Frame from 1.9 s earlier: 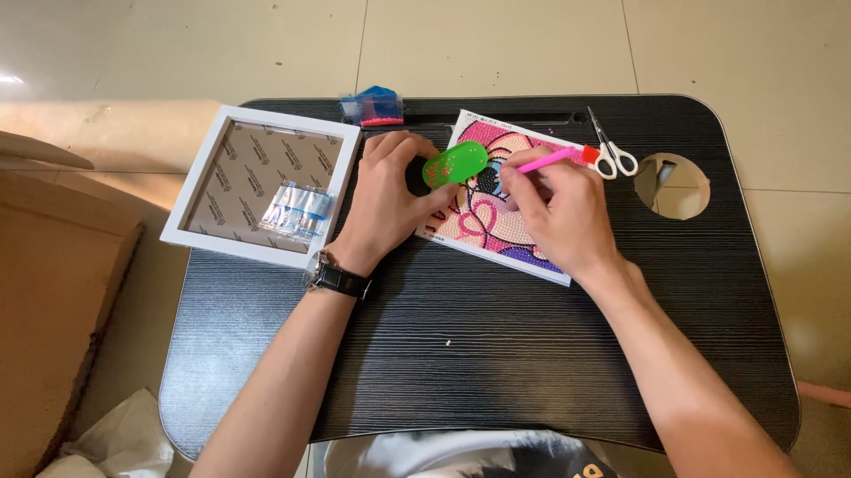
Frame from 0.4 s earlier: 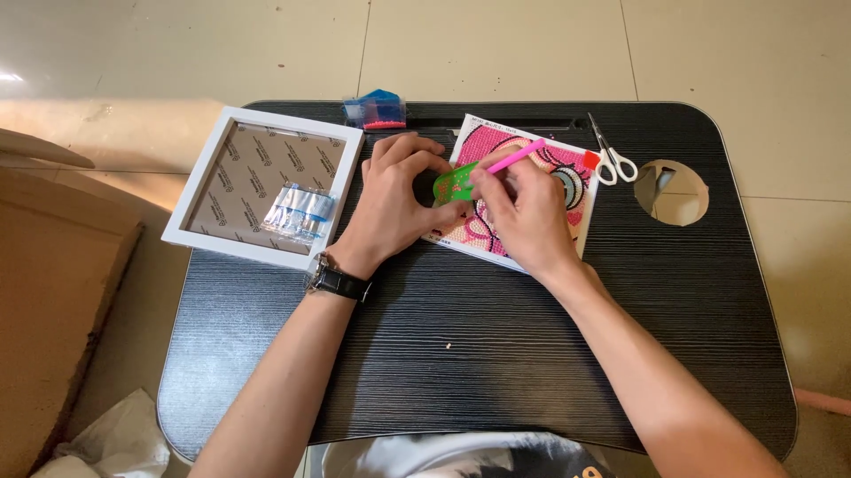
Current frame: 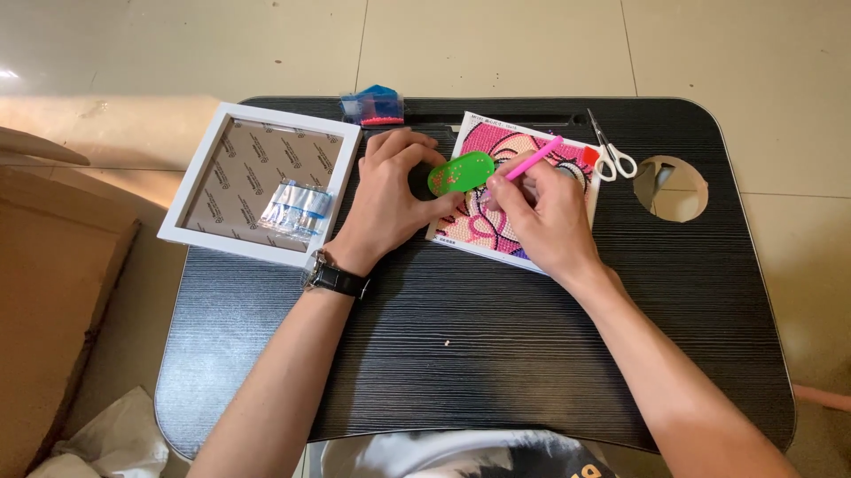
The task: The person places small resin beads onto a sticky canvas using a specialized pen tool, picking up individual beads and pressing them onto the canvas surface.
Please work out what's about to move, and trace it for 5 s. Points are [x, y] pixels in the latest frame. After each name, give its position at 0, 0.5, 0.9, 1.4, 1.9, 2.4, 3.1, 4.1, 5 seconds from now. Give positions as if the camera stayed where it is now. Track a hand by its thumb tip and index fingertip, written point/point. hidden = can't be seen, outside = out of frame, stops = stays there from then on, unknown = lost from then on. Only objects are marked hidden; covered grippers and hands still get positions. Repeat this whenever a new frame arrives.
green bead tray: [461, 174] [461, 174] [462, 175] [461, 176] [459, 191] [461, 181] [461, 174] stops
left hand: [459, 197]/[442, 169] [463, 200]/[442, 169] [461, 198]/[442, 170] [461, 199]/[442, 169] [469, 213]/[451, 183] [463, 209]/[448, 177] [464, 202]/[443, 172] stops

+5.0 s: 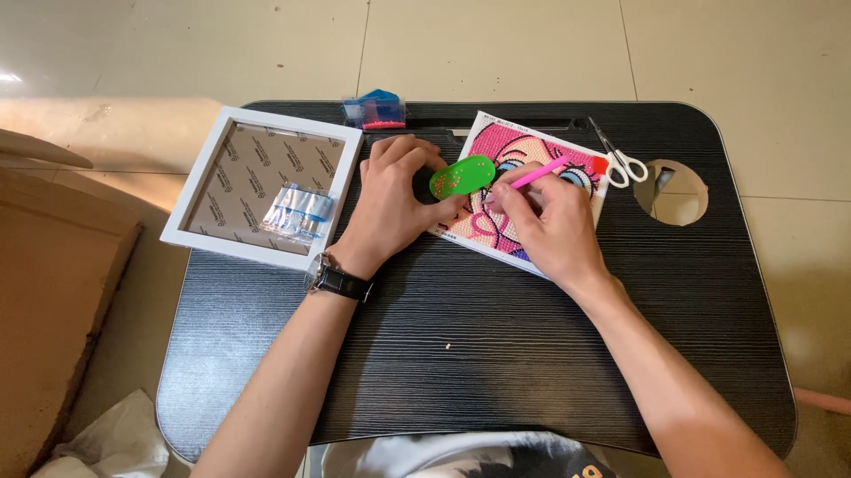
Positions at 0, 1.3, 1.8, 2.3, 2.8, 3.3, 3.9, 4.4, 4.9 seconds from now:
green bead tray: [463, 177] [465, 195] [465, 195] [463, 194] [465, 194] [466, 181] stops
left hand: [462, 202]/[444, 175] [471, 220]/[455, 189] [470, 221]/[456, 188] [474, 217]/[454, 185] [472, 218]/[454, 184] [468, 208]/[446, 178] [463, 204]/[443, 175] stops

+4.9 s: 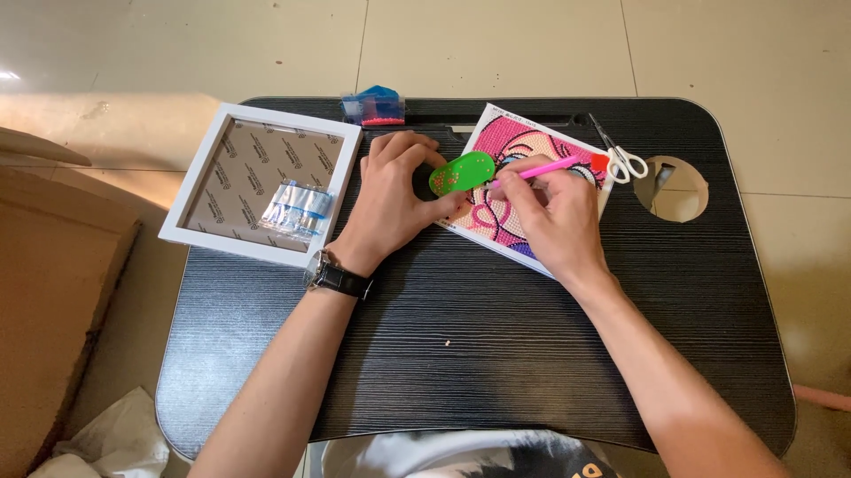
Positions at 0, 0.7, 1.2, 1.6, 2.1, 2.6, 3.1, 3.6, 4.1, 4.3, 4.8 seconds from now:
right hand: [509, 180]/[493, 185] [520, 170]/[505, 167] [525, 166]/[508, 164] [513, 175]/[501, 180] [510, 180]/[497, 182] [507, 180]/[493, 184] [509, 180]/[494, 184] [516, 171]/[499, 166] [516, 171]/[502, 168] [520, 164]/[505, 162] [512, 175]/[499, 178]

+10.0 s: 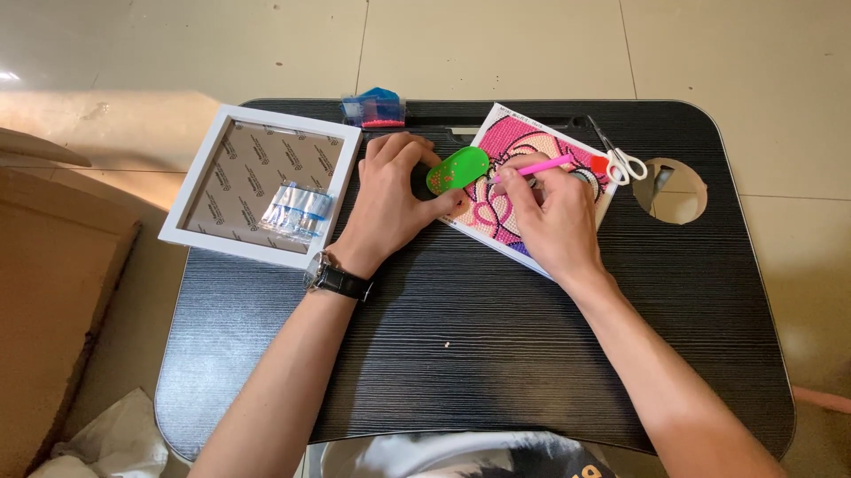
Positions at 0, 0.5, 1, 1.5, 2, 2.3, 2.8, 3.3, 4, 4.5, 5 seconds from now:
green bead tray: [457, 171] [464, 175] [466, 189] [460, 195] [460, 194] [459, 188] [458, 188] [459, 188] [451, 181] stops
left hand: [462, 195]/[437, 170] [464, 202]/[443, 173] [455, 210]/[455, 173] [432, 183]/[437, 178] [482, 221]/[435, 184] [476, 216]/[436, 183] [469, 214]/[442, 180] [466, 213]/[443, 182] [463, 205]/[435, 177] stops
right hand: [512, 176]/[497, 179] [519, 170]/[502, 171] [524, 165]/[509, 167] [509, 173]/[494, 174] [503, 176]/[490, 181] [506, 173]/[494, 176] [509, 169]/[498, 174] [508, 169]/[496, 174] [519, 165]/[505, 170] [513, 169]/[501, 175] [513, 169]/[499, 176]

